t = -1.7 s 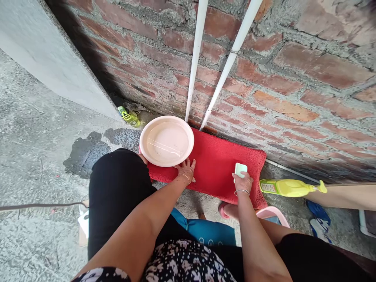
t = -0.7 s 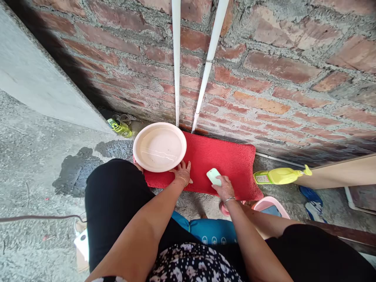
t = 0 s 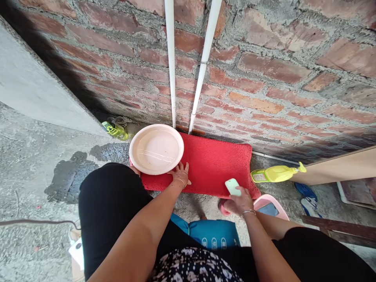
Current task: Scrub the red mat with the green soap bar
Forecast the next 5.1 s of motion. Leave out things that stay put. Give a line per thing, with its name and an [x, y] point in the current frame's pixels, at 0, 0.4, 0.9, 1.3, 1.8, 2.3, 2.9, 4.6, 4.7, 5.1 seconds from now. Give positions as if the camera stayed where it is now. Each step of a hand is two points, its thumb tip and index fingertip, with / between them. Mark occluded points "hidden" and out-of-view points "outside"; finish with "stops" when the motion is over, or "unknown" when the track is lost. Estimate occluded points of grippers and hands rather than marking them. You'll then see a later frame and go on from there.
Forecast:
pale green soap bar: [208, 171] [205, 167] [220, 163] [203, 155] [197, 148] [223, 152] [216, 141] [241, 159] [232, 157] [191, 153]

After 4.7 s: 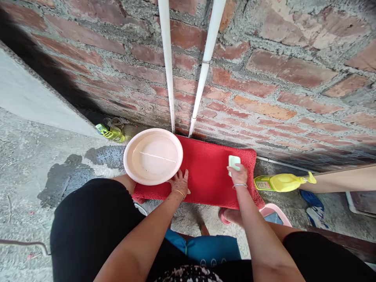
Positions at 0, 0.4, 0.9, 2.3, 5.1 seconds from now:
pale green soap bar: [234, 164] [191, 160] [256, 180] [247, 183] [182, 174]
left hand: [189, 192]/[187, 170] [189, 193]/[186, 169] [189, 191]/[186, 169] [189, 191]/[186, 169] [174, 187]/[173, 182]
right hand: [228, 166]/[234, 164] [192, 168]/[193, 161] [247, 180]/[253, 180] [238, 185]/[242, 183] [184, 183]/[186, 174]

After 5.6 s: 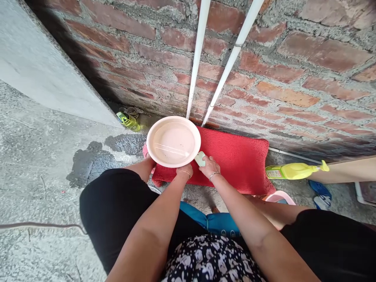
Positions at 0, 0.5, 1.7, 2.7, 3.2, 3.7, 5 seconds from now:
pale green soap bar: [200, 159] [199, 167] [215, 166] [229, 164] [231, 161] [242, 166] [238, 164]
left hand: [190, 170]/[188, 163] [191, 169]/[188, 163] [194, 175]/[194, 176] [193, 179]/[193, 179] [196, 180]/[196, 181] [196, 180]/[197, 180] [193, 177]/[192, 174]
right hand: [201, 168]/[203, 160] [199, 176]/[202, 169] [216, 174]/[217, 166] [228, 174]/[230, 166] [230, 170]/[232, 164] [240, 173]/[243, 169] [234, 172]/[238, 168]

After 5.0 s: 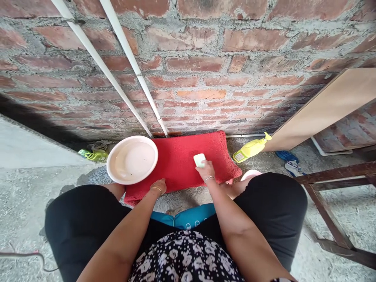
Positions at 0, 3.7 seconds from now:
pale green soap bar: [200, 161] [192, 163]

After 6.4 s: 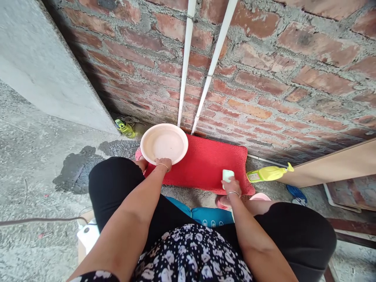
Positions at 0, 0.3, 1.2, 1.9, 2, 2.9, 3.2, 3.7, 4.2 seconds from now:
pale green soap bar: [228, 176] [220, 169] hidden hidden [232, 173] [238, 179] [201, 161] [215, 159] [205, 161]
right hand: [222, 181]/[228, 179] [215, 174]/[221, 172] unknown

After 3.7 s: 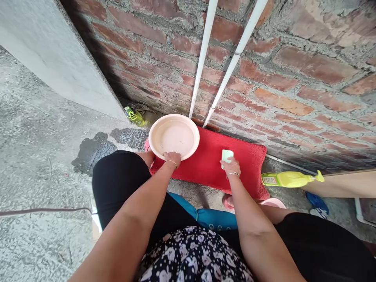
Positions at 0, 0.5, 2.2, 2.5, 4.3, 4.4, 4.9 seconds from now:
pale green soap bar: [227, 157] [216, 158] hidden [205, 163] [239, 167] [234, 166] [217, 145]
right hand: [221, 161]/[228, 159] [212, 165]/[216, 161] unknown

